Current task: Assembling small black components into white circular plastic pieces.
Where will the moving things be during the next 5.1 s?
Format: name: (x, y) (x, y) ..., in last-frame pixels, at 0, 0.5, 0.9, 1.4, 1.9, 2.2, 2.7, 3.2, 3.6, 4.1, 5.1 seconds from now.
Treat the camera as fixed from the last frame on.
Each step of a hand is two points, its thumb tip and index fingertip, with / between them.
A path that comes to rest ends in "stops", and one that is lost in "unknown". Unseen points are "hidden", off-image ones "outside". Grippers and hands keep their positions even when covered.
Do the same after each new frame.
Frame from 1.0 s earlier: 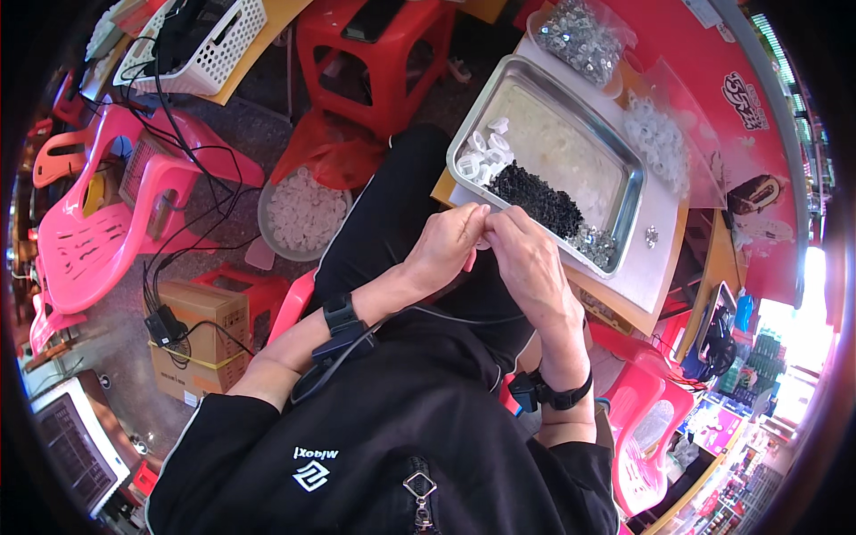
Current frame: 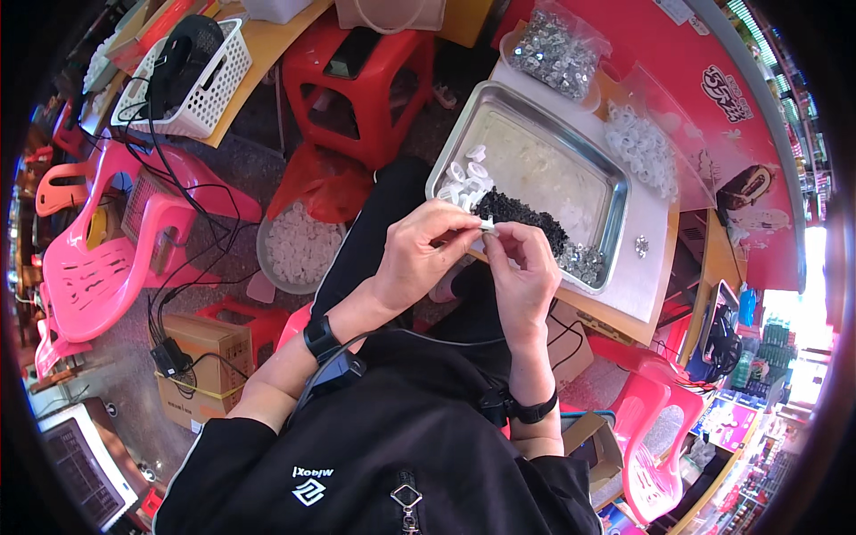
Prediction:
white circular plastic piece with insert: (487, 225) (498, 227) (666, 145) hidden hidden hidden hidden hidden hidden hidden hidden
white circular plastic piece: (477, 152) (477, 152) (477, 152) (477, 152) (488, 165) (493, 211) (487, 231) (481, 231) (519, 254) (504, 242) (505, 244)
left hand: (471, 233)/(471, 221) (478, 236)/(481, 224) (435, 195)/(441, 182) (411, 176)/(423, 173) (438, 183)/(453, 178) (475, 206)/(486, 194) (470, 221)/(481, 213) (464, 222)/(476, 212) (514, 233)/(525, 237) (504, 217)/(510, 221) (503, 223)/(509, 225)
right hand: (489, 238)/(500, 229) (495, 239)/(507, 238) (672, 146)/(670, 145) (500, 155)/(498, 140) (497, 184)/(498, 172) (494, 234)/(498, 214) (594, 246)/(597, 241) (584, 240)/(584, 240) (558, 226)/(559, 215) (518, 235)/(520, 217) (518, 241)/(520, 236)

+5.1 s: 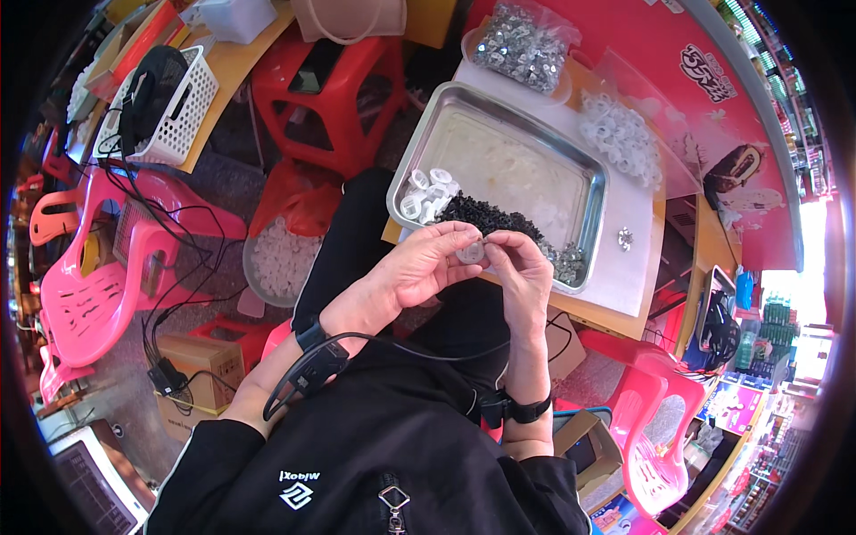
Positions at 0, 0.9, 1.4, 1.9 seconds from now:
right hand: (486, 246)/(488, 240) (485, 254)/(490, 245) (475, 259)/(477, 249) (476, 260)/(478, 248)

